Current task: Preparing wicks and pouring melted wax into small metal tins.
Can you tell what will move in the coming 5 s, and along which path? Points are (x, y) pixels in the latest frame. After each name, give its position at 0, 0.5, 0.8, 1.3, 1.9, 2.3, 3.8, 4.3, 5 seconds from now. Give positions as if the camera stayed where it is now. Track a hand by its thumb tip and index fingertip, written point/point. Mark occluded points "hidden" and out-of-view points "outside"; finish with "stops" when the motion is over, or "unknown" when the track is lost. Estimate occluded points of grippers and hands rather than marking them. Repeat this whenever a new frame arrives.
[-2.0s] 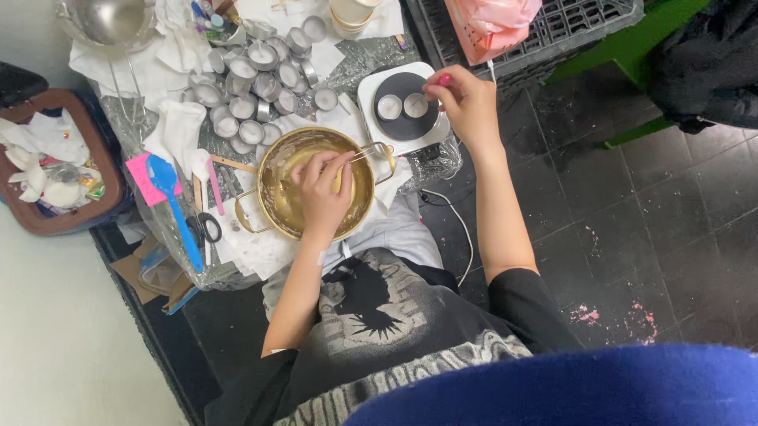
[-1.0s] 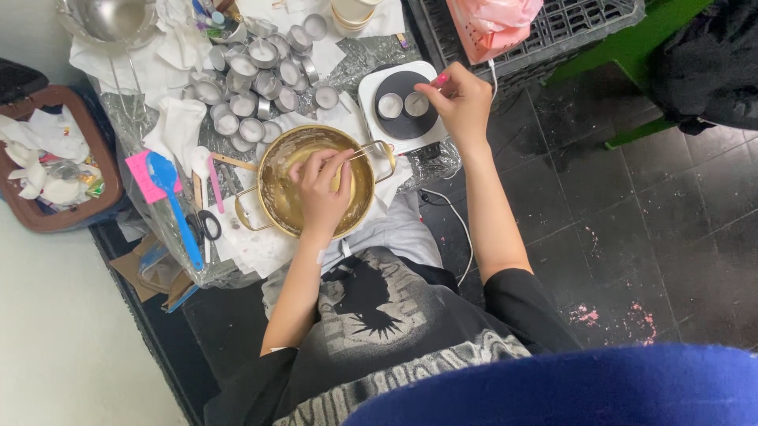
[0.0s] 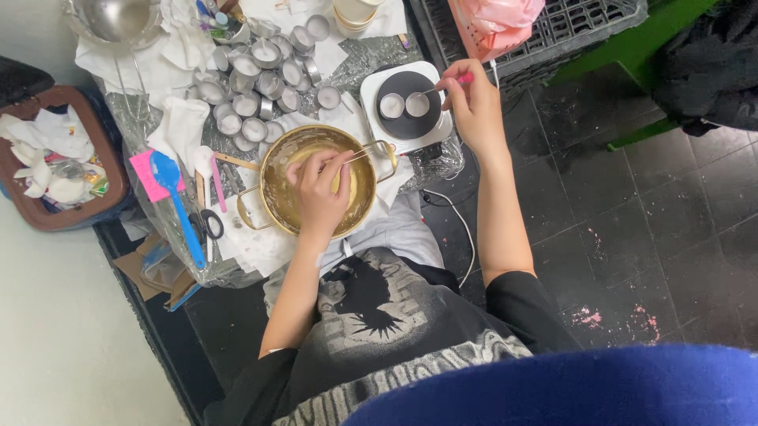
metal tweezers: (353, 156) (345, 160) (345, 160) (344, 157) (357, 110) (356, 106) (303, 170) (315, 182) (299, 178)
pink-handled metal pick: (448, 85) (410, 96) (417, 93) (410, 94) (409, 96) (409, 96) (340, 157) (350, 175) (349, 169)
left hand: (346, 166)/(350, 154) (337, 171)/(339, 159) (336, 172)/(339, 160) (337, 167)/(340, 155) (363, 120)/(370, 106) (358, 116)/(370, 103) (300, 177)/(301, 166) (311, 188)/(311, 177) (298, 190)/(293, 180)
right hand: (448, 79)/(449, 75) (406, 96)/(409, 90) (413, 89)/(415, 86) (405, 94)/(407, 89) (404, 96)/(407, 90) (404, 95)/(408, 91) (330, 158)/(325, 147) (340, 171)/(339, 168) (334, 174)/(333, 164)

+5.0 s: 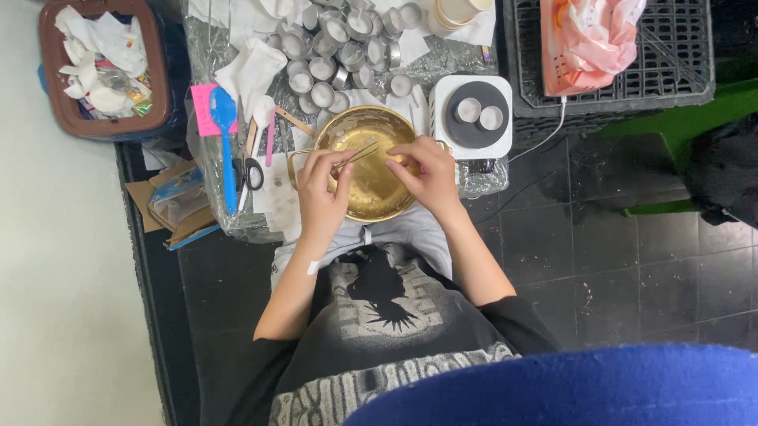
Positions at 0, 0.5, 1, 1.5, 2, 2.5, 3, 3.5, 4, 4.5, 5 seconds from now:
metal tweezers: (355, 156) (361, 160) (363, 168) (366, 169) (361, 165) (375, 169) (382, 172) (370, 164) (375, 153) (386, 159) (386, 170)
pink-handled metal pick: (405, 162) (405, 159) (405, 166) (415, 162) (408, 160) (407, 163) (412, 165) (416, 154) (419, 147) (409, 163) (408, 165)
left hand: (351, 168)/(350, 157) (359, 175)/(359, 164) (354, 176)/(357, 166) (359, 177)/(360, 167) (353, 174)/(354, 165) (371, 177)/(371, 169) (379, 179)/(379, 173) (368, 180)/(363, 167) (375, 168)/(379, 147) (385, 167)/(383, 159) (393, 172)/(381, 175)
right hand: (388, 162)/(392, 152) (387, 161)/(392, 157) (388, 170)/(389, 162) (398, 154)/(397, 153) (392, 163)/(391, 154) (398, 161)/(397, 158) (414, 160)/(409, 156) (418, 156)/(420, 136) (420, 161)/(424, 137) (407, 162)/(409, 157) (409, 164)/(410, 161)

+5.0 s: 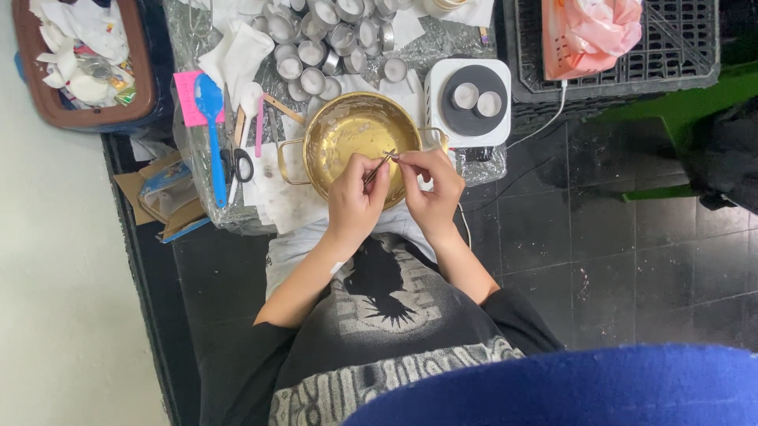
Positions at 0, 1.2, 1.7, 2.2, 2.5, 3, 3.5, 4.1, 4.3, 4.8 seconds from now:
metal tweezers: (380, 164) (377, 164) (364, 167) (364, 165) (364, 165) (369, 163) (367, 166) (363, 170) (357, 169) (356, 166)
pink-handled metal pick: (403, 160) (404, 155) (398, 143) (400, 146) (396, 146) (394, 147) (397, 151) (397, 156) (391, 144) (392, 145)
left hand: (388, 167)/(376, 169) (383, 163)/(370, 164) (371, 166)/(359, 168) (373, 164)/(365, 162) (373, 165)/(365, 162) (375, 164)/(369, 157) (379, 164)/(374, 162) (376, 165)/(371, 161) (370, 165)/(365, 161) (371, 159)/(366, 153)
right hand: (404, 159)/(406, 156) (406, 160)/(405, 155) (404, 150)/(405, 146) (401, 154)/(396, 137) (398, 157)/(390, 133) (397, 153)/(392, 149) (400, 152)/(402, 157) (389, 154)/(403, 163) (391, 147)/(386, 146) (389, 150)/(382, 152)

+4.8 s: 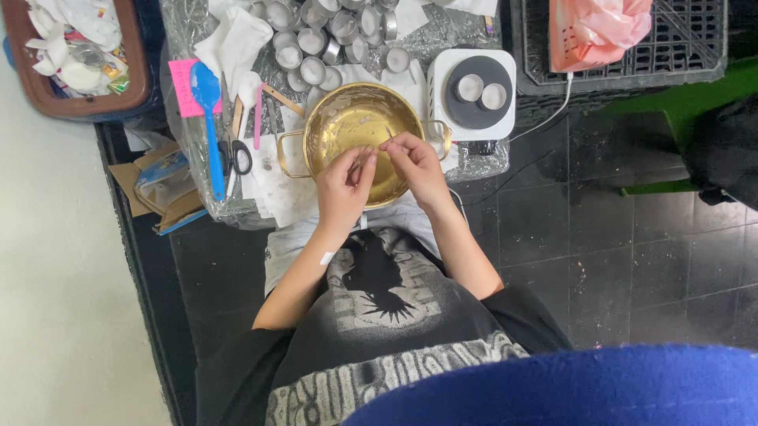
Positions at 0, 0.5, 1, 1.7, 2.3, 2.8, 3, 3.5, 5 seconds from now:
metal tweezers: (358, 163) (359, 164) (353, 154) (358, 157) (353, 152) (336, 147) (340, 148) (337, 149) (444, 99)
pink-handled metal pick: (394, 142) (394, 149) (388, 143) (389, 146) (386, 151) (384, 143) (395, 151) (393, 150) (501, 105)
left hand: (373, 157)/(367, 150) (386, 164)/(384, 153) (375, 153)/(377, 144) (380, 156)/(383, 148) (378, 153)/(377, 147) (351, 142)/(360, 147) (358, 149)/(344, 132) (343, 150)/(336, 148) (438, 110)/(451, 94)
right hand: (390, 147)/(383, 150) (391, 151)/(390, 157) (391, 147)/(392, 159) (391, 146)/(374, 152) (387, 150)/(388, 169) (391, 151)/(385, 146) (389, 152)/(394, 151) (403, 162)/(404, 145) (504, 99)/(510, 96)

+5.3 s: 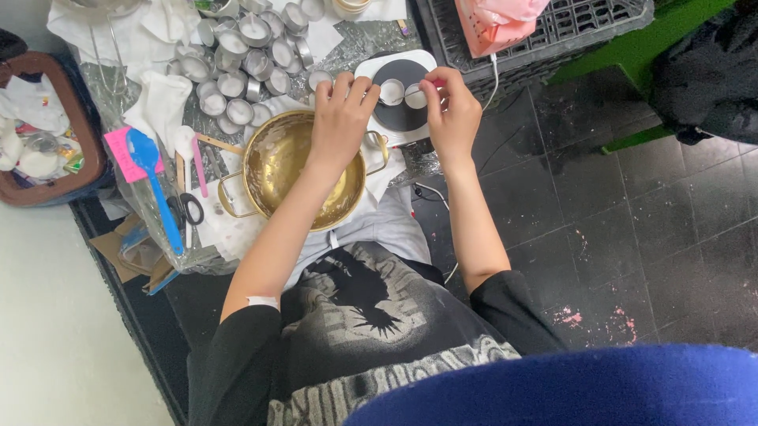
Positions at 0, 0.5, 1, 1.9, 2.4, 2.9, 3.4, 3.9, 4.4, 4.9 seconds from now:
pink-handled metal pick: (422, 89) (423, 89) (419, 87) (415, 86) (414, 85) (416, 86) (414, 88) (416, 83) (417, 89) (410, 79)
right hand: (424, 79)/(430, 77) (427, 78)/(432, 76) (422, 80)/(427, 77) (418, 80)/(425, 78) (415, 77)/(422, 76) (416, 78)/(424, 76) (411, 80)/(420, 79) (415, 73)/(422, 73) (419, 81)/(426, 80) (406, 71)/(415, 73)

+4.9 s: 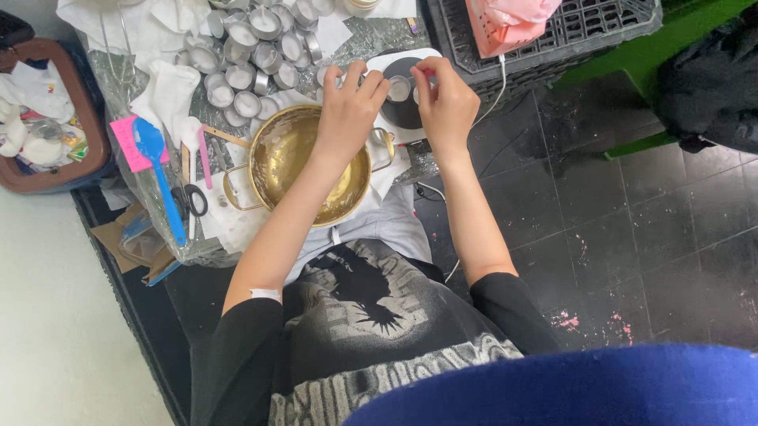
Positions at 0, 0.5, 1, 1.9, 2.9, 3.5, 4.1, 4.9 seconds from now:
metal tweezers: hidden hidden hidden hidden (358, 129) (292, 162) (301, 164) (303, 165)
pink-handled metal pick: (418, 76) (421, 87) (429, 75) (459, 89) (451, 85) (450, 96) (446, 79) (442, 76)
left hand: (374, 97)/(381, 81) (374, 97)/(381, 81) (372, 98)/(380, 83) (404, 99)/(410, 87) (351, 133)/(354, 123) (292, 169)/(292, 161) (300, 170)/(299, 163) (302, 171)/(300, 163)
right hand: (415, 68)/(423, 70) (420, 78)/(429, 79) (430, 66)/(438, 65) (460, 80)/(467, 79) (452, 77)/(461, 73) (444, 89)/(451, 87) (448, 71)/(456, 70) (440, 68)/(449, 65)

